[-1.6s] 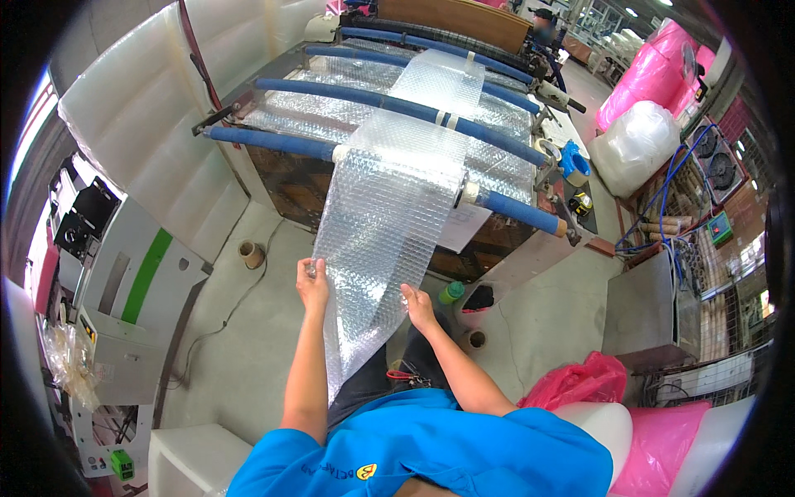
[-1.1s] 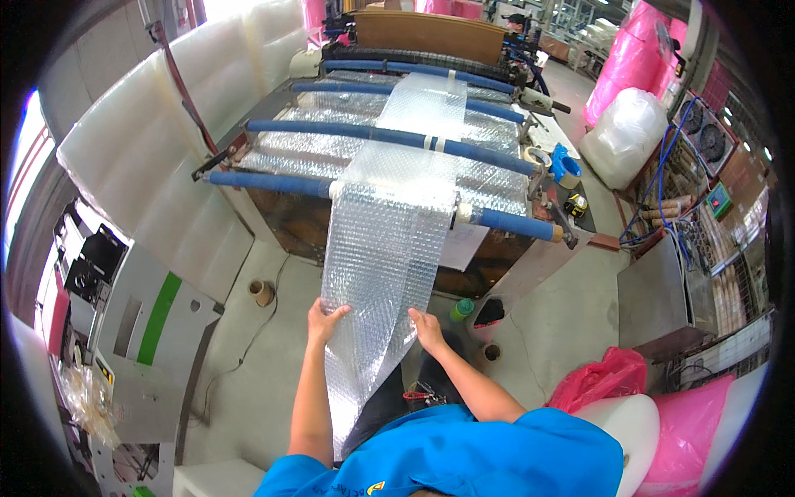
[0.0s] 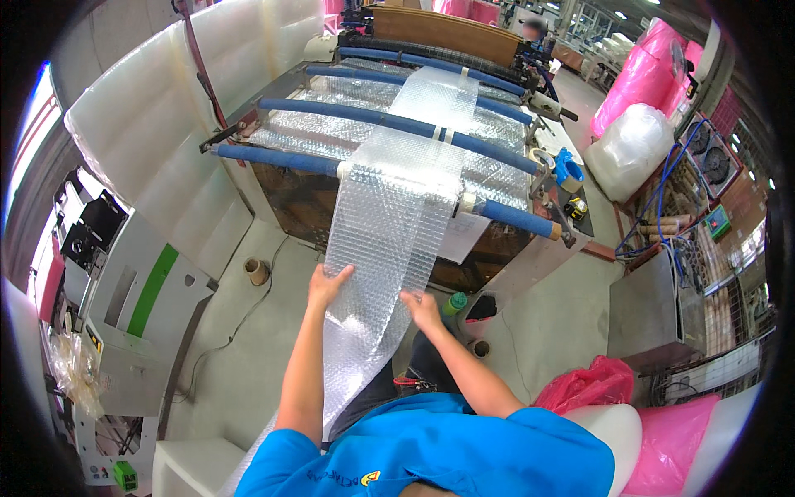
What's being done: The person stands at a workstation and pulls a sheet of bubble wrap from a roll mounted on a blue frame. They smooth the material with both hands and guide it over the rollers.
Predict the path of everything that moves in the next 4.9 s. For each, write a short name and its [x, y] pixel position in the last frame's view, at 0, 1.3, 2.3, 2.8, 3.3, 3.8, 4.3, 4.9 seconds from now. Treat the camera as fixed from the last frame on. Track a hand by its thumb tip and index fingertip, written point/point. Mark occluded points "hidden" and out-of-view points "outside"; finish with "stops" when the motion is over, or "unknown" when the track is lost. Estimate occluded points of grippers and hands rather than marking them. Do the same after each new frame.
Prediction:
clear bubble wrap sheet: [385, 251] [383, 253] [388, 250] [386, 249] [370, 267] [382, 257] stops
left hand: [352, 269]/[329, 267] [348, 276]/[326, 276] [339, 246]/[334, 251] [356, 258]/[335, 247] [312, 297]/[304, 299] [332, 287]/[323, 291] stops
right hand: [405, 291]/[407, 302] [403, 303]/[407, 315] [413, 279]/[414, 291] [417, 250]/[415, 256] [394, 321]/[391, 334] [406, 303]/[404, 307] stops

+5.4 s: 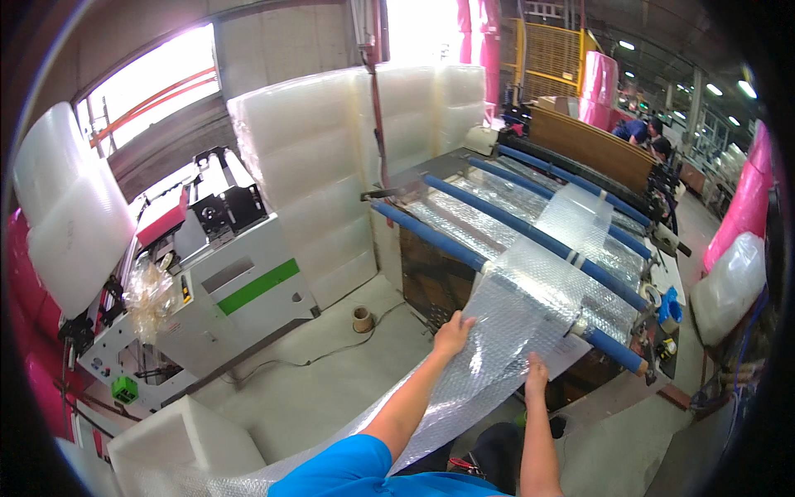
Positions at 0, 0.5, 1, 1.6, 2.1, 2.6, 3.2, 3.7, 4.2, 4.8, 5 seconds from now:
clear bubble wrap sheet: [509, 333] [498, 338] [483, 346] [488, 350] [487, 345] [490, 344] [494, 344] [481, 352] [473, 341] [485, 351] [487, 349]
left hand: [473, 319]/[460, 318] [469, 346]/[447, 336] [438, 357]/[421, 351] [427, 348]/[420, 355] [432, 349]/[426, 351] [438, 348]/[432, 350] [472, 330]/[448, 316] [421, 350]/[410, 349] [433, 355]/[419, 352] [440, 360]/[426, 359] [445, 363]/[429, 361]
right hand: [533, 354]/[527, 362] [510, 378]/[506, 381] [496, 396]/[490, 408] [493, 398]/[488, 409] [497, 392]/[490, 401] [500, 389]/[492, 398] [524, 355]/[518, 362] [482, 409]/[471, 417] [483, 386]/[476, 390] [490, 394]/[483, 399] [492, 395]/[487, 398]

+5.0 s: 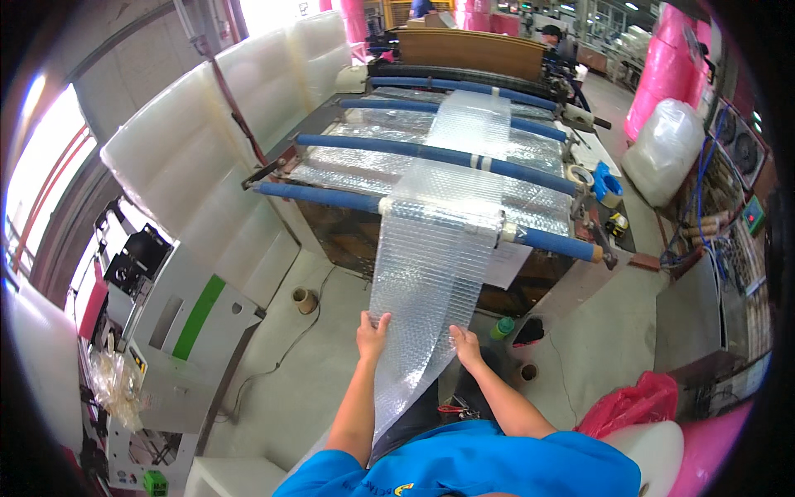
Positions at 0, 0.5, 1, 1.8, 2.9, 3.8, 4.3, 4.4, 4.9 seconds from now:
clear bubble wrap sheet: [425, 286] [428, 284] [432, 270] [415, 292] [421, 287] stops
left hand: [389, 315]/[373, 319] [391, 314]/[374, 316] [399, 244]/[382, 247] [353, 330]/[351, 340] [374, 316]/[372, 324] [383, 260]/[380, 265] [394, 296]/[374, 293] [386, 309]/[365, 308] [373, 304]/[373, 314]
right hand: [451, 329]/[448, 332] [453, 328]/[450, 338] [473, 267]/[468, 280] [445, 346]/[442, 360] [451, 325]/[449, 336] [467, 271]/[463, 282] [452, 310]/[451, 317] [450, 321]/[448, 331] [453, 324]/[448, 338]

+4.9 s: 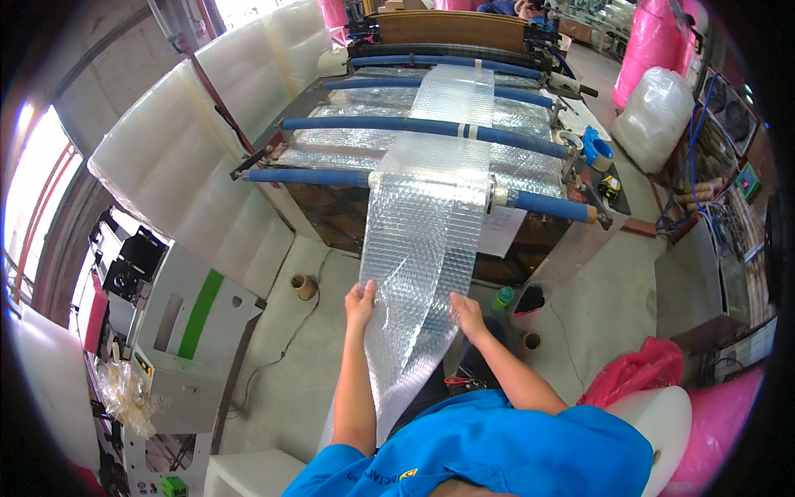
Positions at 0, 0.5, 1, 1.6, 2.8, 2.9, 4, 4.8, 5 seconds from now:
clear bubble wrap sheet: [419, 258] [418, 261] [423, 260] [427, 253] [412, 267] [412, 267] [406, 256] [428, 237] [428, 237]
left hand: [372, 280]/[372, 291] [376, 278]/[369, 282] [374, 282]/[371, 290] [377, 268]/[379, 281] [353, 287]/[351, 299] [353, 287]/[352, 300] [366, 284]/[365, 286] [386, 222]/[377, 228] [397, 226]/[371, 226]
right hand: [453, 295]/[449, 309] [453, 293]/[448, 303] [457, 296]/[455, 310] [461, 284]/[458, 299] [450, 305]/[448, 321] [451, 306]/[449, 321] [443, 291]/[437, 299] [467, 237]/[465, 251] [459, 251]/[460, 261]

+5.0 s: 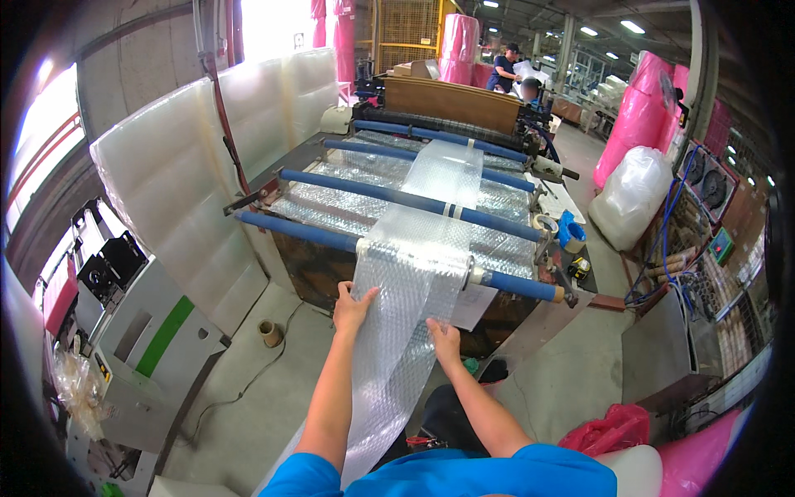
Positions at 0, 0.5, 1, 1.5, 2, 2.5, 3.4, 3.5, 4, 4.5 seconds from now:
clear bubble wrap sheet: [404, 304] [392, 326] [398, 324] [400, 319] [400, 320] [402, 318] [387, 329] [383, 329] [387, 329] [399, 324]
left hand: [376, 290]/[351, 287] [345, 347]/[333, 341] [352, 343]/[348, 346] [356, 339]/[351, 339] [355, 339]/[348, 343] [364, 320]/[351, 320] [337, 359]/[326, 356] [324, 353]/[318, 351] [319, 351]/[318, 355] [354, 353]/[336, 356]
right hand: [431, 320]/[431, 330] [411, 378]/[411, 393] [420, 362]/[419, 374] [420, 360]/[415, 368] [419, 362]/[417, 375] [427, 343]/[426, 359] [412, 376]/[407, 393] [413, 376]/[407, 397] [417, 382]/[413, 400] [419, 368]/[418, 384]

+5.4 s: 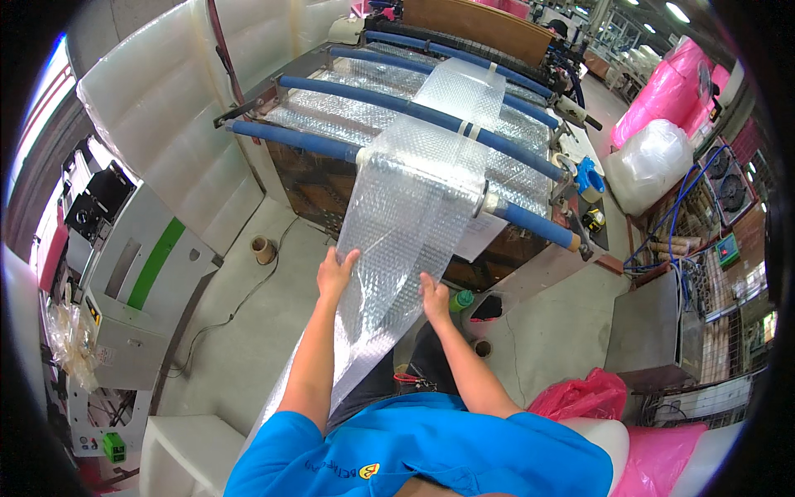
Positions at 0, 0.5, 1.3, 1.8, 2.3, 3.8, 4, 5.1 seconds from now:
clear bubble wrap sheet: [400, 242] [404, 234] [387, 251] [398, 247] [398, 247] [390, 251] [386, 253] [398, 244]
left hand: [358, 253]/[339, 257] [381, 187]/[356, 188] [331, 279]/[314, 274] [358, 268]/[338, 267] [357, 268]/[336, 270] [340, 274]/[319, 266] [333, 266]/[311, 258] [369, 272]/[341, 253]
right hand: [424, 277]/[421, 290] [454, 215]/[446, 231] [420, 312]/[412, 333] [424, 282]/[424, 298] [423, 285]/[423, 300] [414, 304]/[411, 318] [419, 306]/[412, 324] [418, 284]/[416, 291]

